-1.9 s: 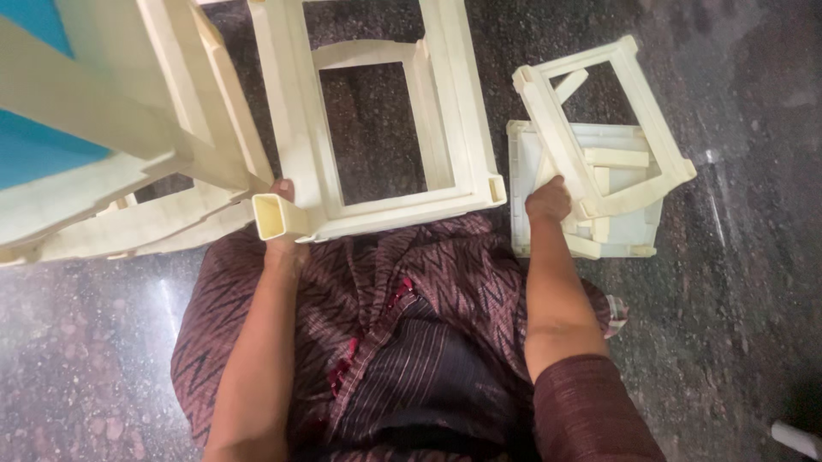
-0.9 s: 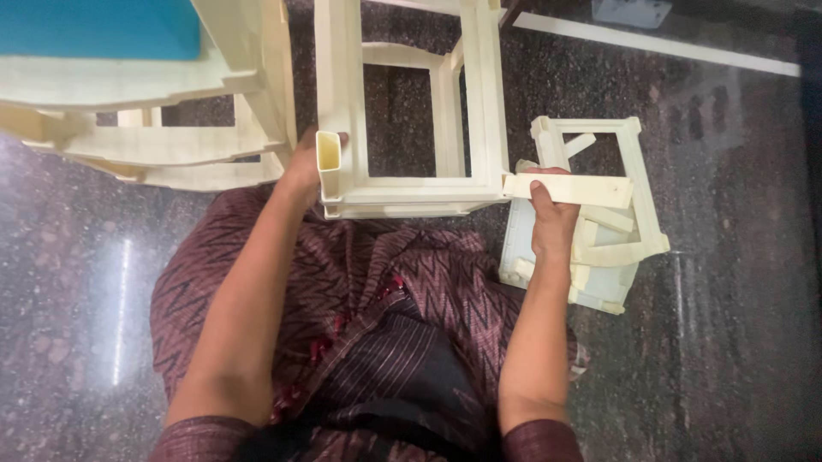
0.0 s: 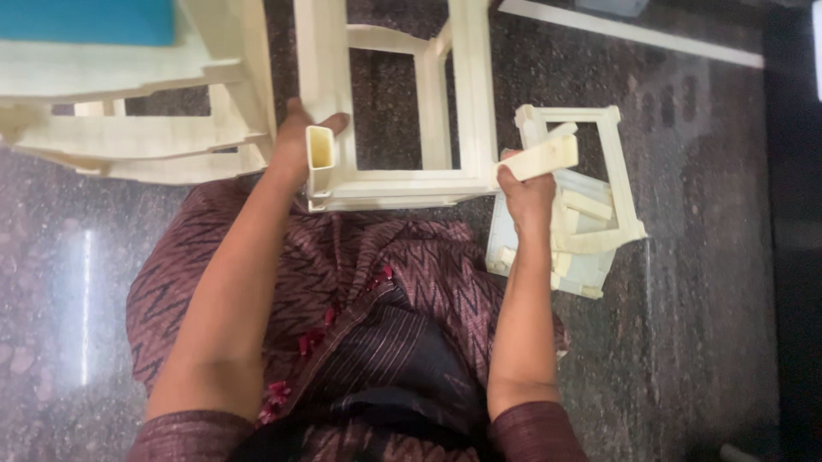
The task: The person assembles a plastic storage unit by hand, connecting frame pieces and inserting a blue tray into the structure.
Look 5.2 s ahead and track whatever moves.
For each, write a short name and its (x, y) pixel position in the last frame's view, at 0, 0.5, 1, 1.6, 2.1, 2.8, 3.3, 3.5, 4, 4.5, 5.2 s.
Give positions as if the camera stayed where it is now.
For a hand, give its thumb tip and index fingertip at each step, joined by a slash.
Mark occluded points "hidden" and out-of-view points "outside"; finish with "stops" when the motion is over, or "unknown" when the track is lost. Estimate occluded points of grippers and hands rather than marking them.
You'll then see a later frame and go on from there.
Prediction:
cream plastic rack assembly: (398, 90) (393, 93) (396, 96) (400, 100) (411, 98) (396, 113) (408, 125) (413, 132) (403, 130) (400, 126) (417, 118)
cream hollow plastic post: (537, 160) (554, 199) stops
cream hollow plastic post: (507, 257) (507, 257) (507, 257) (517, 265) (526, 248) (591, 110) (388, 32) (391, 11) hidden hidden outside
left hand: (345, 119)/(299, 104) (339, 121)/(293, 105) (340, 121)/(305, 102) (340, 124)/(310, 109) (353, 126)/(319, 114) (352, 145)/(326, 130) (360, 149)/(322, 133) (364, 151)/(322, 130) (366, 153)/(327, 129) (366, 151)/(330, 130) (355, 143)/(310, 125)
right hand: (502, 173)/(507, 162) (651, 135)/(679, 77) (614, 185)/(618, 180) (518, 273)/(527, 266) (517, 227)/(540, 222) (573, 129)/(583, 99) (379, 49)/(398, 4) (402, 38)/outside outside outside (620, 135)/(629, 115)

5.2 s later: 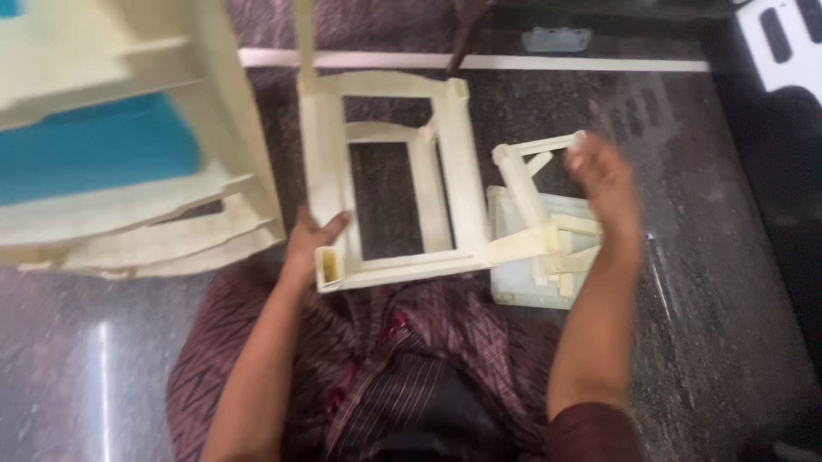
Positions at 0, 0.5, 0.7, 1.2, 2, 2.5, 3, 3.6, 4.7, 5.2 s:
cream plastic rack assembly: (396, 180) (397, 190) (384, 184) (390, 186) (379, 175) (385, 173) (381, 184) stops
cream rectangular plastic frame: (555, 203) (555, 203) (555, 203) (555, 203) (555, 203) (555, 203) (555, 203) (555, 203) (555, 203) (574, 201)
cream hollow plastic post: hidden (598, 308) (603, 297) (586, 295) (681, 230) (490, 65) (459, 43) (460, 45) (457, 72) (457, 72)
left hand: (345, 215)/(303, 207) (339, 222)/(321, 210) (334, 220)/(315, 208) (337, 219)/(302, 208) (335, 211)/(307, 206) (343, 216)/(311, 208) (343, 220)/(303, 211) (343, 219)/(303, 212) (336, 218)/(294, 215) (330, 220)/(286, 220)
right hand: (574, 158)/(577, 139) (561, 235)/(561, 238) (601, 252)/(601, 256) (553, 276)/(580, 280) (633, 232)/(635, 192) (480, 57)/(476, 54) (448, 57)/(460, 46) (449, 63)/(464, 53) (580, 232)/(589, 227) (534, 256)/(562, 245)

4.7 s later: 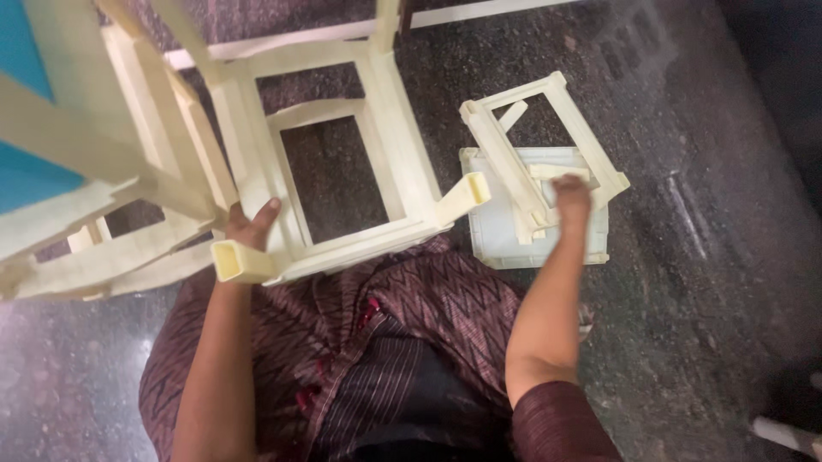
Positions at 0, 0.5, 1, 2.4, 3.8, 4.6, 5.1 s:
cream rectangular plastic frame: (545, 151) (546, 145) (598, 79) (296, 65) (324, 82) (313, 75) (325, 63)
left hand: (276, 201)/(238, 203) (272, 204)/(233, 210) (271, 200)/(239, 200) (278, 210)/(247, 194) (174, 187)/(206, 158) (223, 246)/(190, 196) (211, 235)/(209, 205)
right hand: (551, 178)/(561, 172) (511, 210)/(539, 195) (518, 164)/(561, 150) (278, 244)/(307, 203) (488, 176)/(492, 131) (501, 179)/(490, 133) (500, 168)/(493, 131)

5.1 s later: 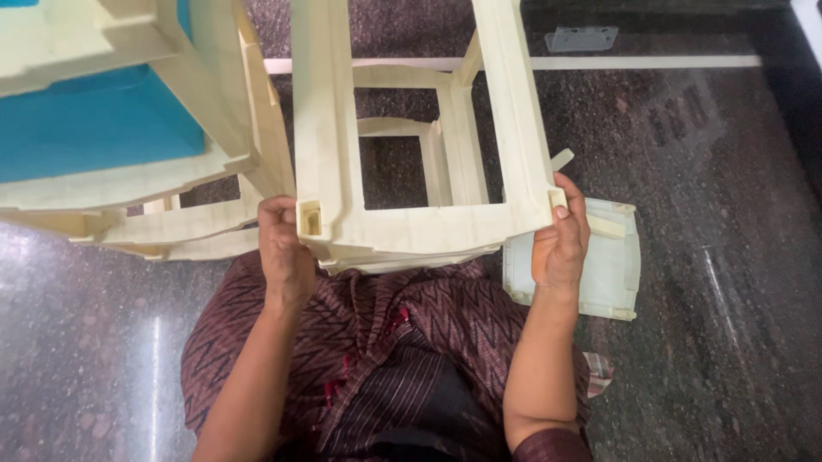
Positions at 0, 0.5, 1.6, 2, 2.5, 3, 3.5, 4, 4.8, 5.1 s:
cream plastic rack assembly: (405, 160) (405, 160) (405, 160) (429, 165) (438, 159) (425, 162) (416, 163) (440, 141) (408, 135) (403, 140)
cream rectangular plastic frame: (421, 96) (414, 108) (411, 114) (448, 113) (435, 103) (420, 112) (418, 113) (449, 77) (407, 90) (404, 90)
left hand: (299, 224)/(296, 199) (311, 216)/(323, 196) (279, 195)/(286, 160) (316, 143)/(311, 122) (327, 95)/(321, 47) (313, 100)/(328, 54) (308, 90)/(315, 54) (424, 186)/(420, 125) (328, 88)/(293, 45) (328, 94)/(300, 53)
right hand: (560, 209)/(556, 176) (556, 209)/(541, 173) (525, 230)/(537, 189) (480, 248)/(522, 210) (400, 265)/(423, 216) (809, 64)/outside (548, 80)/(568, 72) (562, 93)/(568, 112) (813, 28)/outside (540, 53)/(581, 31)

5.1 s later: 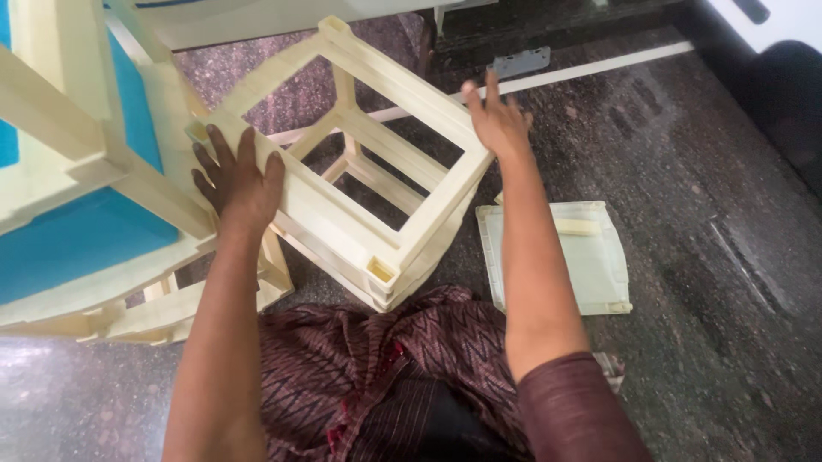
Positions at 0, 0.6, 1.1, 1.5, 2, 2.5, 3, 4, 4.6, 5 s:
cream plastic rack assembly: (360, 186) (367, 185) (386, 181) (370, 190) (355, 187) (357, 185) (354, 190) (350, 202) (355, 206) (368, 202)
cream rectangular plastic frame: (349, 144) (356, 143) (376, 137) (363, 134) (346, 124) (352, 129) (340, 135) (351, 141) (600, 108) (479, 241)
left hand: (281, 161)/(251, 131) (368, 224)/(344, 181) (355, 234)/(370, 210) (265, 215)/(266, 180) (306, 264)/(289, 246) (308, 268)/(291, 250) (306, 270)/(294, 248) (323, 274)/(298, 242) (316, 269)/(292, 242) (291, 312)/(190, 247)
right hand: (462, 87)/(496, 60) (495, 111)/(491, 118) (525, 147)/(511, 144) (493, 186)/(484, 172) (484, 190)/(473, 167) (489, 193)/(472, 167) (482, 191)/(491, 165) (342, 200)/(305, 132) (656, 184)/(659, 171) (697, 197)/(671, 176)

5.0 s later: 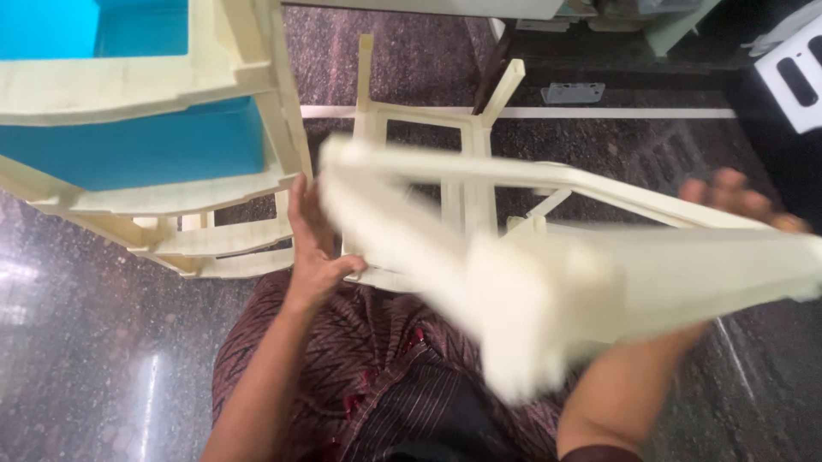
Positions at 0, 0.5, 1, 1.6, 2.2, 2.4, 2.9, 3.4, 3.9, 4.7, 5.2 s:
cream plastic rack assembly: (424, 193) (424, 193) (424, 193) (424, 193) (424, 193) (424, 193) (424, 193) (424, 193) (424, 193) (439, 186) (461, 175)
cream rectangular plastic frame: (552, 244) (510, 186) (481, 119) (457, 129) (456, 131) (458, 122) (463, 127) (460, 127) (465, 138) (458, 134) (490, 130)
left hand: (370, 267)/(297, 184) (355, 258)/(329, 209) (394, 214)/(392, 192) (382, 232)/(358, 163) (378, 239)/(349, 182) (368, 236)/(342, 186) (357, 232)/(339, 187) (355, 217)/(337, 188) (412, 166)/(372, 107) (388, 172)/(367, 121) (410, 140)/(370, 96)
right hand: (791, 240)/(768, 217) (641, 160)/(598, 145) (598, 193)/(600, 162) (564, 193)/(561, 175) (540, 242)/(565, 190) (533, 246)/(563, 198) (523, 259)/(570, 208) (530, 252)/(557, 216) (565, 175)/(628, 126) (523, 197)/(546, 152) (518, 211)/(553, 184)

